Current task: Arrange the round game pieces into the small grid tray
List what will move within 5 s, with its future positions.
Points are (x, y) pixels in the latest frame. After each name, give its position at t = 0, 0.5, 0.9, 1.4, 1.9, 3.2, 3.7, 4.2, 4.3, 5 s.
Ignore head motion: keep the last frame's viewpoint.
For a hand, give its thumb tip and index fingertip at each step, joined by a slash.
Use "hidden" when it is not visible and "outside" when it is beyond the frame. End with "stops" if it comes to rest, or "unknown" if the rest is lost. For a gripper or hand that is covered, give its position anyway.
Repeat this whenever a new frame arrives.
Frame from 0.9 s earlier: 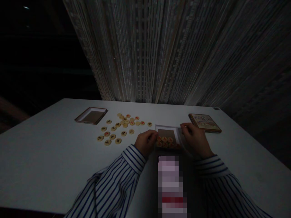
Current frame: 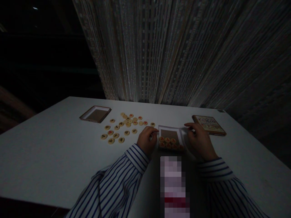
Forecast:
left hand: (154, 134)/(159, 133) (153, 135)/(159, 133) (157, 136)/(161, 134) (160, 136)/(162, 136) (152, 124)/(153, 125) (113, 116)/(115, 111) (107, 117)/(109, 113) (114, 120)/(117, 116) (115, 120)/(118, 116) (117, 121)/(119, 116)
right hand: (190, 132)/(184, 126) (191, 133)/(183, 127) (187, 131)/(182, 127) (185, 131)/(180, 127) (184, 128)/(181, 128) (150, 121)/(150, 120) (141, 123)/(139, 120) (140, 124)/(140, 124) (140, 124)/(139, 124) (138, 121)/(136, 120)

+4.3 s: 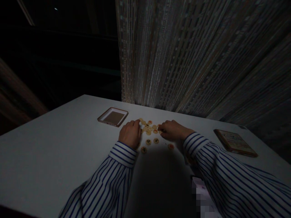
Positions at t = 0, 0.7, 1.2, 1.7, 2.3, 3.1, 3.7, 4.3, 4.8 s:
round wooden piece with red character: hidden hidden hidden hidden hidden hidden (150, 132) (151, 132) (149, 126)
left hand: (138, 127)/(139, 122) (140, 127)/(140, 122) (141, 128)/(141, 124) (139, 126)/(139, 124) (137, 126)/(137, 124) (138, 127)/(138, 125) (138, 128)/(139, 126) (139, 128)/(141, 126) (146, 131)/(147, 125)
right hand: (163, 134)/(159, 133) (163, 131)/(159, 128) (165, 131)/(162, 127) (167, 132)/(165, 130) (164, 138)/(164, 138) (155, 134)/(154, 134) (150, 135)/(151, 135) (151, 134)/(150, 133) (150, 127)/(149, 129)

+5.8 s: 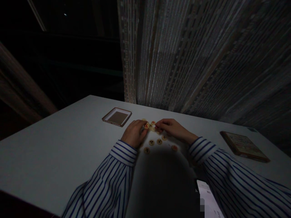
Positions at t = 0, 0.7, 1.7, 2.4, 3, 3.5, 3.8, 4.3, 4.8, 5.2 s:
round wooden piece with red character: (147, 126) (147, 137) stops
round wooden piece with black character: (153, 132) (153, 132) (153, 132) (155, 126) (153, 122) (151, 123) (150, 124) (151, 125) (145, 126) (143, 131)
left hand: (146, 129)/(147, 123) (147, 137)/(147, 137) (148, 137)/(150, 135) (146, 131)/(148, 127) (148, 129)/(149, 124) (150, 128)/(150, 123) (149, 127)/(150, 122) (150, 128)/(151, 123) (144, 123)/(143, 117) (143, 119)/(144, 118)
right hand: (156, 124)/(155, 128) (162, 127)/(160, 128) (160, 128)/(158, 130) (157, 127)/(155, 126) (155, 123)/(153, 124) (152, 123)/(151, 125) (151, 123)/(150, 124) (152, 124)/(150, 122) (160, 123)/(155, 122) (158, 125)/(154, 125)

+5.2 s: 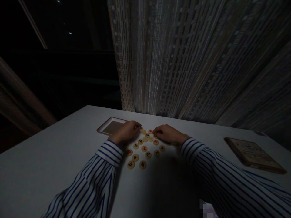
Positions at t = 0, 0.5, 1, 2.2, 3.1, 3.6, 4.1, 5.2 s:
round wooden piece with red character: (141, 129) (141, 129) (141, 129) (141, 122) (147, 123) (159, 125) (171, 132) (205, 155)
right hand: (156, 134)/(152, 134) (156, 135)/(154, 136) (157, 132)/(154, 131) (149, 126)/(146, 124) (149, 122)/(148, 123) (161, 126)/(159, 127) (175, 132)/(170, 132) (211, 156)/(205, 154)

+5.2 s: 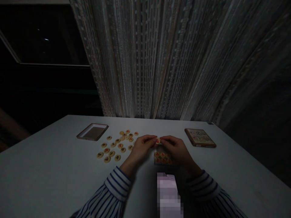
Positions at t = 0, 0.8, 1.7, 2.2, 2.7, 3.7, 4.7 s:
round wooden piece with red character: (158, 140) (160, 145) (158, 147) (160, 148) (164, 149) (174, 155) (174, 156)
left hand: (158, 139)/(157, 138) (162, 147)/(159, 145) (159, 146)/(158, 146) (158, 146)/(159, 146) (158, 147)/(160, 149) (153, 150)/(154, 148) (154, 151)/(155, 149)
right hand: (160, 140)/(158, 140) (163, 147)/(160, 146) (161, 152)/(158, 147) (162, 151)/(159, 146) (164, 152)/(162, 148) (175, 157)/(172, 152) (175, 156)/(172, 153)

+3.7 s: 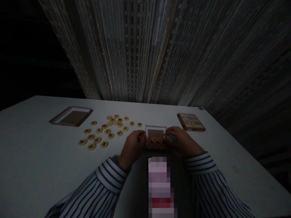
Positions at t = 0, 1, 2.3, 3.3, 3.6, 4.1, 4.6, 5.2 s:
left hand: (144, 135)/(146, 133) (145, 136)/(147, 134) (144, 138)/(146, 134) (146, 139)/(147, 135) (146, 139)/(147, 135) (140, 135)/(144, 131) (129, 125)/(132, 123) (93, 106)/(97, 106)
right hand: (167, 140)/(164, 136) (166, 140)/(164, 137) (167, 140)/(164, 138) (170, 135)/(166, 134) (171, 134)/(166, 134) (171, 130)/(168, 130) (170, 129)/(167, 130) (148, 117)/(148, 118)

